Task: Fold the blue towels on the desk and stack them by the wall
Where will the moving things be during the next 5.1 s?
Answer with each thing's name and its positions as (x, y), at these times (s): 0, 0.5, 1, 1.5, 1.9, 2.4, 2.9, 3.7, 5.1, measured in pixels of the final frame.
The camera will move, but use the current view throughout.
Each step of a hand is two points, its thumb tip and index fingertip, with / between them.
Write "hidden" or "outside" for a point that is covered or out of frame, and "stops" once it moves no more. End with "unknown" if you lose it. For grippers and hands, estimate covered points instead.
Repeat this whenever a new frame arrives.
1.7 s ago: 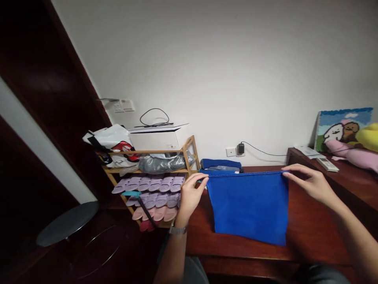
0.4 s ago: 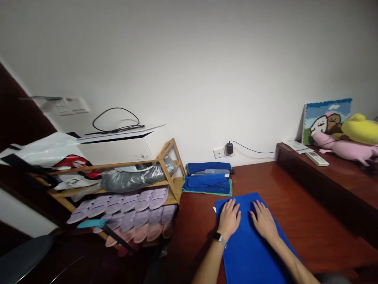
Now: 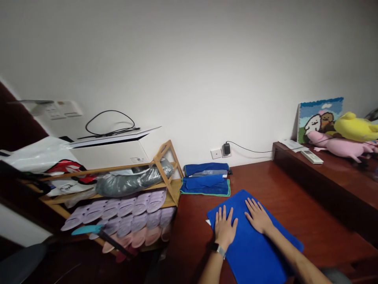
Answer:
plain blue towel: (251, 238) (252, 245) (243, 241) (241, 236) stops
left hand: (237, 219)/(232, 208) (235, 221)/(234, 210) (224, 222)/(220, 211) (250, 209)/(248, 198) (226, 208)/(223, 199) (211, 210)/(207, 201) (255, 204)/(250, 196) (214, 209)/(209, 200) (217, 209)/(213, 199)
right hand: (245, 212)/(245, 200) (263, 227)/(266, 214) (251, 208)/(250, 198) (253, 205)/(254, 196) stops

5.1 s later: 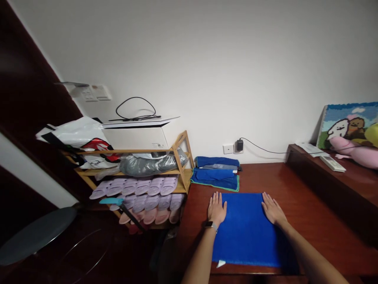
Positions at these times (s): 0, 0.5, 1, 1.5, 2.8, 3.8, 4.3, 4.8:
left hand: (225, 201)/(221, 191) (226, 201)/(221, 192) (262, 208)/(257, 197) (230, 209)/(225, 199) (220, 222)/(216, 210) (222, 234)/(219, 218) (219, 233)/(216, 218) (219, 231)/(216, 216)

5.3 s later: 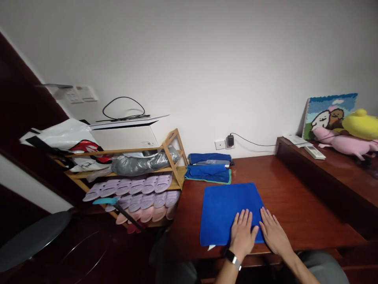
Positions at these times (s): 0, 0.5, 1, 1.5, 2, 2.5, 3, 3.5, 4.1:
left hand: (255, 225)/(251, 210) (210, 229)/(207, 214) (213, 223)/(209, 209) (250, 214)/(246, 201) (215, 216)/(211, 204) (224, 212)/(221, 200) (233, 205)/(231, 196) (212, 204)/(209, 194) (239, 202)/(236, 191)
right hand: (259, 223)/(259, 210) (260, 223)/(260, 210) (256, 213)/(258, 202) (257, 214)/(257, 203) (256, 214)/(257, 203) (253, 206)/(254, 196) (254, 206)/(254, 196) (251, 198)/(252, 190) (250, 197)/(251, 189)

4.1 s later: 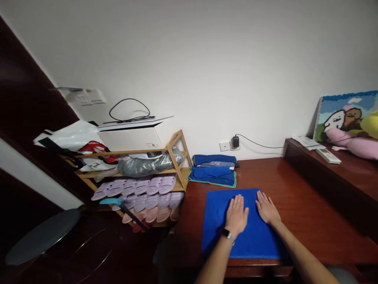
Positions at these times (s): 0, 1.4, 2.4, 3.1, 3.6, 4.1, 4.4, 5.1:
left hand: (245, 208)/(242, 196) (251, 199)/(249, 189) (211, 201)/(209, 192) (211, 221)/(209, 207) (212, 221)/(209, 208) (257, 235)/(253, 217) (217, 237)/(214, 220) (237, 241)/(235, 222)
right hand: (257, 202)/(257, 193) (256, 198)/(256, 190) (261, 209)/(261, 199) (261, 209)/(262, 199) (267, 235)/(267, 219) (266, 234)/(266, 219) (267, 234)/(267, 219) (268, 242)/(268, 225)

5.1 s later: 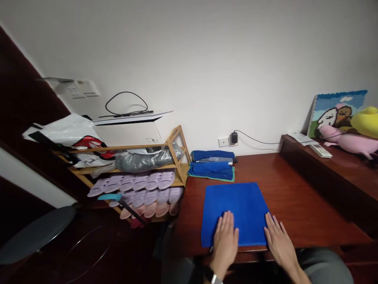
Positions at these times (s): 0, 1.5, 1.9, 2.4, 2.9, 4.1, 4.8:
left hand: (236, 230)/(234, 213) (261, 219)/(256, 204) (214, 219)/(210, 206) (222, 214)/(219, 201) (231, 207)/(228, 197) (235, 200)/(232, 191) (212, 201)/(209, 191)
right hand: (264, 230)/(265, 215) (262, 219)/(260, 207) (261, 218)/(261, 207) (258, 209)/(258, 199) (258, 209)/(259, 198) (254, 200)/(255, 191) (250, 191)/(251, 184)

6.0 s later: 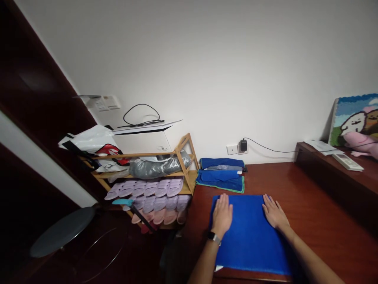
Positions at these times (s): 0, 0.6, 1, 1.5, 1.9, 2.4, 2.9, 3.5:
plain blue towel: (245, 231) (245, 231) (245, 233) (275, 232) (290, 199) (283, 179) (278, 179) (278, 179)
left hand: (230, 207)/(229, 195) (214, 217)/(214, 206) (206, 212)/(208, 205) (200, 209)/(201, 204) stops
right hand: (264, 205)/(264, 196) (264, 205)/(264, 196) (245, 227)/(246, 213) (272, 237)/(274, 219) (289, 205)/(289, 194) (283, 183)/(283, 176) (236, 183)/(235, 183) (227, 163)/(228, 162)

